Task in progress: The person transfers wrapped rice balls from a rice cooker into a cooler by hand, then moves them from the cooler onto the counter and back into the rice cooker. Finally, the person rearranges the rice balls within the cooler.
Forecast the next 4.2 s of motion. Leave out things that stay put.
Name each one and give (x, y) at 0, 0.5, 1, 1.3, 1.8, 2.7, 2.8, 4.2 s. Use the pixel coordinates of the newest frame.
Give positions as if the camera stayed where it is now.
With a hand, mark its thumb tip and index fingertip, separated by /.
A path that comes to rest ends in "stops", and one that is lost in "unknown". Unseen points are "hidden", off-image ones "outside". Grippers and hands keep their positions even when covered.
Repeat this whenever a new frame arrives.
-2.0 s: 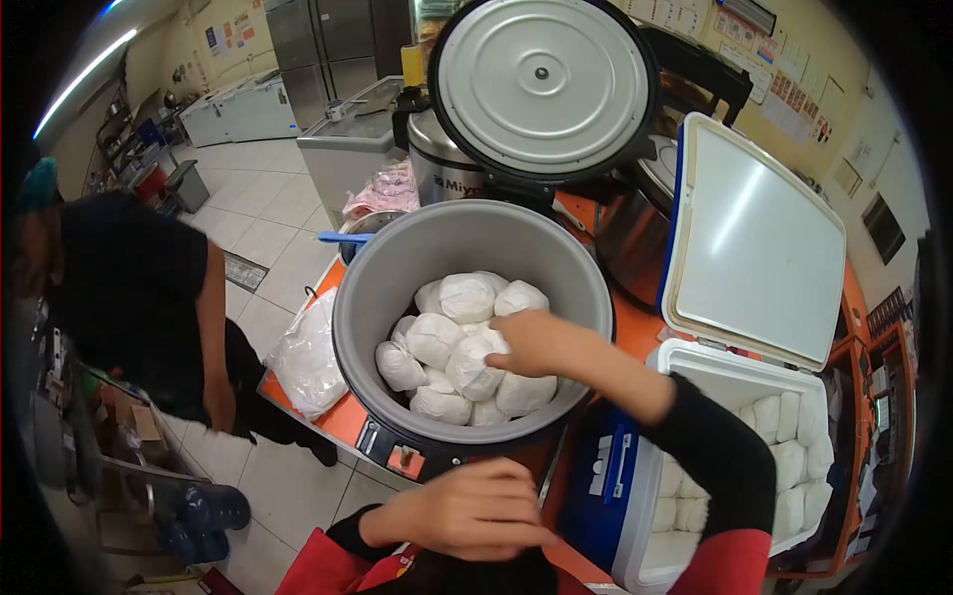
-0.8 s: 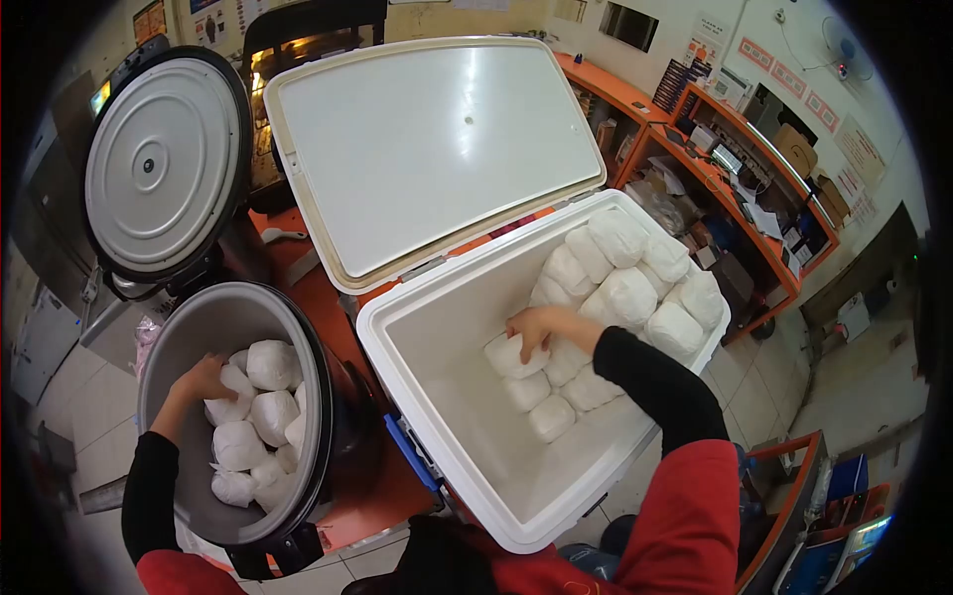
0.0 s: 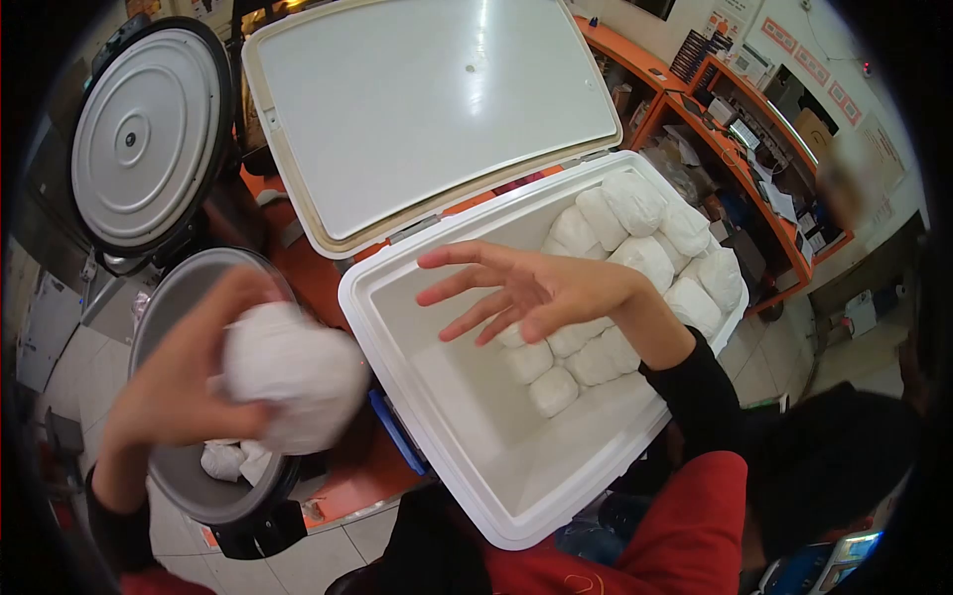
white wrapped rice ball: (293, 378) (535, 364) (532, 361) (534, 349) (529, 359) hidden hidden hidden
white wrapped rice ball: (258, 330) (258, 330) (258, 330) (258, 330) (258, 330) (275, 333) (271, 335) (511, 313)
left hand: (265, 416)/(280, 302) (518, 327)/(549, 278) (531, 293)/(547, 284) (537, 295)/(547, 280) (526, 295)/(542, 282) (133, 453)/(136, 451) (144, 472)/(148, 471) (541, 375)/(536, 370)
right hand: (507, 346)/(431, 268) (533, 372)/(530, 345) (563, 408)/(543, 388) (552, 393)/(520, 372) (548, 366)/(522, 345) (253, 332)/(239, 327) (262, 332)/(237, 330) (561, 368)/(559, 351)

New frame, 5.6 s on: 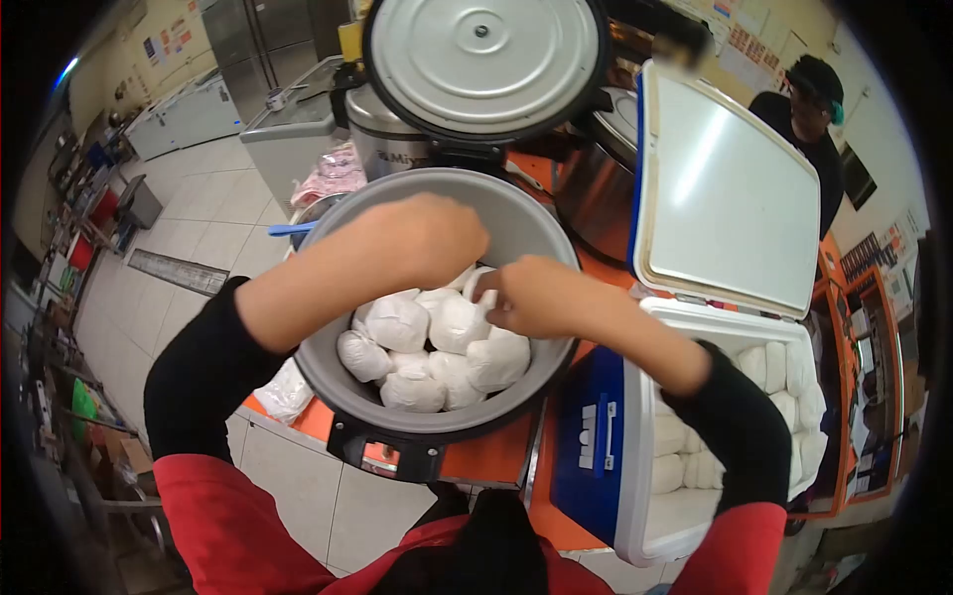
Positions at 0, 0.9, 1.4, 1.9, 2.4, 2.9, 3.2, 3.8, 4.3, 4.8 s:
white wrapped rice ball: (459, 321) (683, 351) (668, 397) (681, 391) (681, 391) (681, 391) (681, 391) hidden hidden hidden
white wrapped rice ball: (396, 323) (398, 324) (414, 319) (719, 452) (688, 438) (674, 431) stops
white wrapped rice ball: (499, 358) (499, 358) (499, 358) (499, 358) (499, 358) (499, 358) (499, 358) (499, 358) (494, 353) (710, 354)
left hand: (438, 258)/(434, 258) (398, 335)/(415, 299) (408, 335)/(423, 307) (722, 473)/(724, 428) (689, 446)/(684, 395) (686, 437)/(646, 422) (720, 428)/(694, 421) (307, 350)/(318, 337) (313, 327)/(329, 313) (430, 313)/(420, 297)
right hand: (496, 315)/(487, 298) (714, 375)/(706, 312) (682, 393)/(691, 373) (764, 375)/(765, 351) (821, 473)/(835, 459) (815, 492)/(828, 479) (843, 484)/(855, 472) (485, 323)/(469, 309) (504, 376)/(479, 357) (736, 360)/(706, 312)

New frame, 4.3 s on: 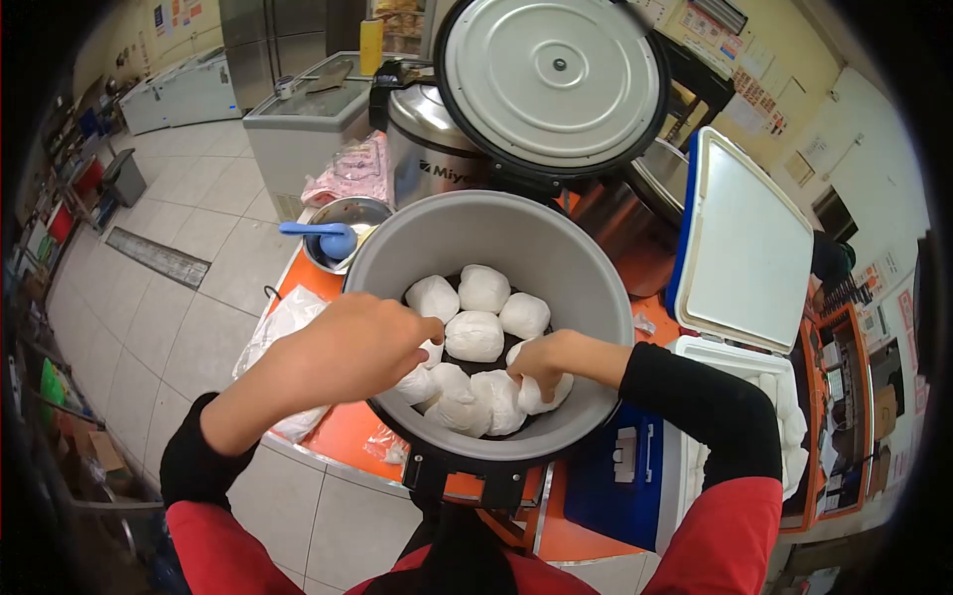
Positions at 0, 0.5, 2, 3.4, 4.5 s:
white wrapped rice ball: (542, 379) (749, 385) (670, 488) stops
white wrapped rice ball: (474, 336) (476, 336) (747, 397) (689, 412) (689, 412)
left hand: (414, 359)/(429, 343) (473, 336)/(458, 318) (764, 411)/(748, 361) (730, 383)/(737, 388) (396, 405)/(440, 368)
right hand: (553, 401)/(524, 383) (765, 390)/(743, 353) (761, 422)/(748, 389) (716, 423)/(720, 417) (523, 343)/(505, 313)

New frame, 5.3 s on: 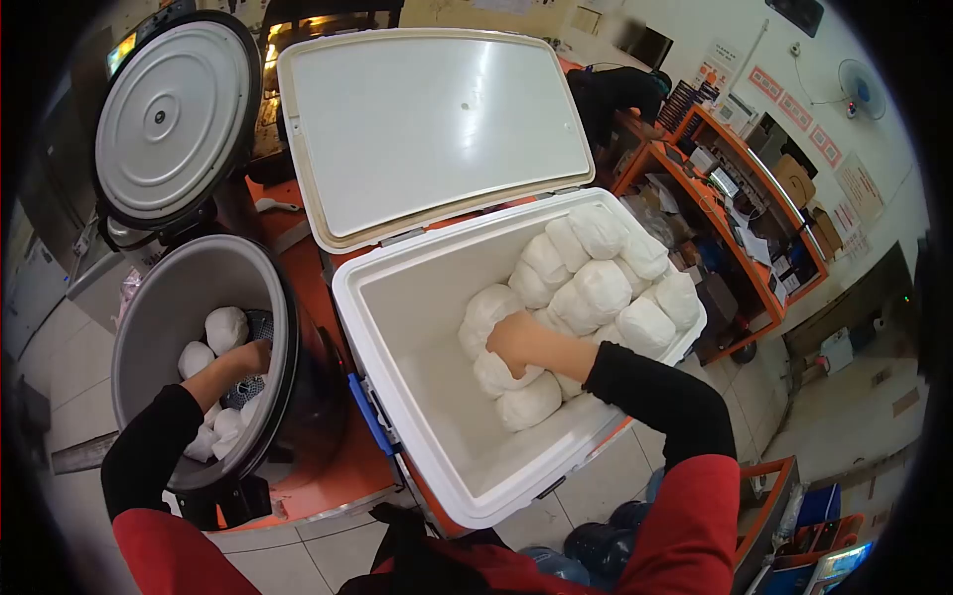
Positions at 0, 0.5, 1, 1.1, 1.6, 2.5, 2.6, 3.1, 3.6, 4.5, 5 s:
white wrapped rice ball: (505, 370) (513, 368) (552, 341) (552, 341) (552, 341) hidden hidden hidden hidden hidden hidden
white wrapped rice ball: (259, 365) (243, 359) (536, 379) (537, 387) (530, 396) stops
white wrapped rice ball: (226, 329) (226, 329) (226, 329) (226, 329) (226, 329) (226, 329) (226, 329) (226, 329) (223, 338) (287, 343) (224, 289)
left hand: (281, 366)/(280, 356) (251, 369)/(249, 342) (564, 386)/(526, 354) (562, 388)/(533, 365) (515, 367)/(544, 363) (504, 355)/(497, 374) (506, 361)/(494, 380) (425, 326)/(412, 330) (85, 416)/(77, 399) (134, 403)/(139, 401) (193, 368)/(205, 354)
right hand: (526, 367)/(508, 353) (522, 351)/(494, 344) (675, 303)/(680, 273) (664, 304)/(663, 276) (558, 391)/(536, 399) (544, 319)/(530, 312) (549, 355)/(530, 351) (548, 373)/(521, 377) (196, 333)/(196, 331) (269, 342)/(239, 339) (211, 292)/(176, 255)

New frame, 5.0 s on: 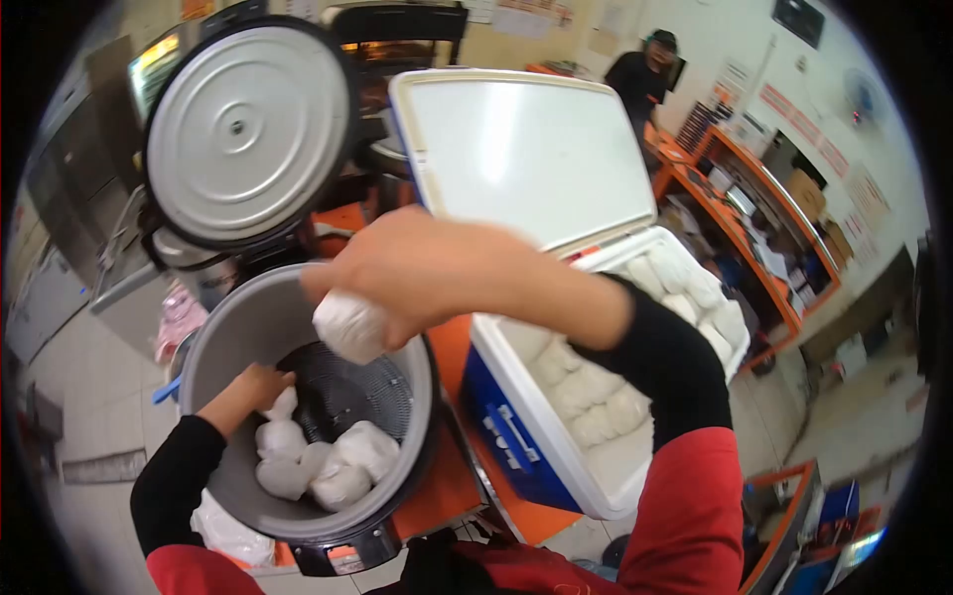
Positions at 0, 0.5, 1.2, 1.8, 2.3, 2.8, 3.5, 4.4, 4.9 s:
white wrapped rice ball: (354, 324) (579, 341) (585, 334) stops
white wrapped rice ball: (278, 400) (274, 400) (386, 417) (608, 373) (613, 368) (602, 374) stops
white wrapped rice ball: (366, 449) (366, 449) hidden hidden hidden hidden (372, 445) (647, 399) (638, 404)
left hand: (272, 400)/(284, 385) (259, 409)/(279, 378) (385, 446)/(383, 387) (619, 373)/(595, 372) (622, 356)/(590, 360) (587, 394)/(487, 261) (182, 534)/(172, 495) (271, 452)/(275, 423) (266, 443)/(268, 410)
right hand: (396, 335)/(342, 292) (602, 343)/(579, 316) (608, 327)/(588, 304) (721, 327)/(726, 307) (725, 329)/(728, 320) (682, 354)/(685, 348) (382, 445)/(364, 433) (648, 402)/(645, 382) (644, 405)/(650, 386)

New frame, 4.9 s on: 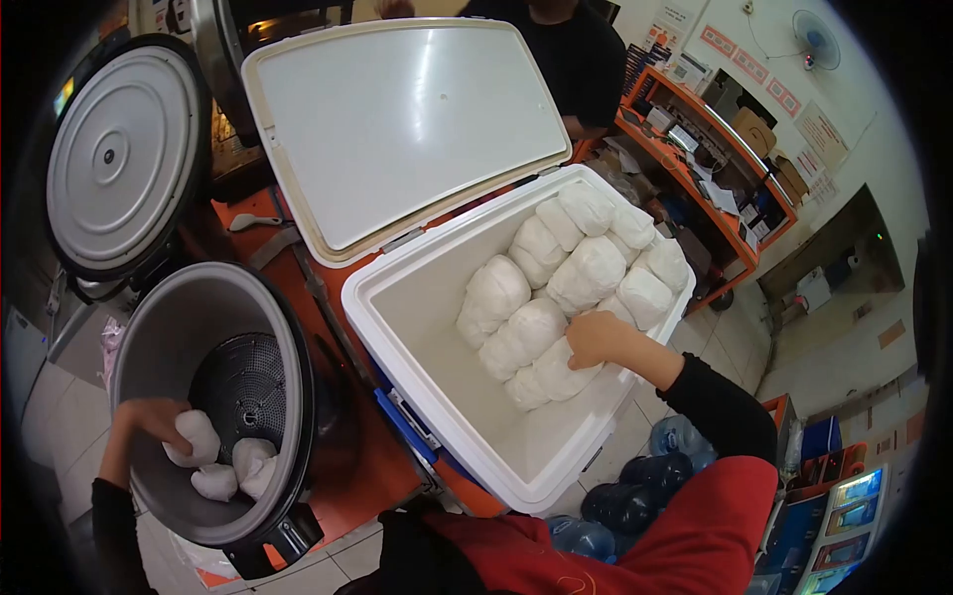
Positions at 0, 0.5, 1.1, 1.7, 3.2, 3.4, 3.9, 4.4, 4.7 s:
white wrapped rice ball: (192, 437) (561, 339) (578, 366) (600, 284) (506, 267) stops
white wrapped rice ball: hidden hidden hidden hidden (650, 318) (624, 323) (726, 264) (554, 316) (537, 320)
left hand: (188, 458)/(189, 424) (571, 357)/(543, 305) (531, 355)/(564, 332) (580, 374)/(558, 392) (522, 278)/(479, 296) (526, 272)/(478, 286) (490, 277)/(460, 287) (483, 287)/(482, 293) (516, 286)/(490, 294)
right hand: (573, 366)/(580, 343) (582, 367)/(546, 284) (580, 358)/(553, 347) (625, 277)/(597, 252) (681, 288)/(678, 289) (616, 330)/(626, 317) (720, 274)/(718, 259) (564, 322)/(519, 294) (675, 278)/(670, 262)

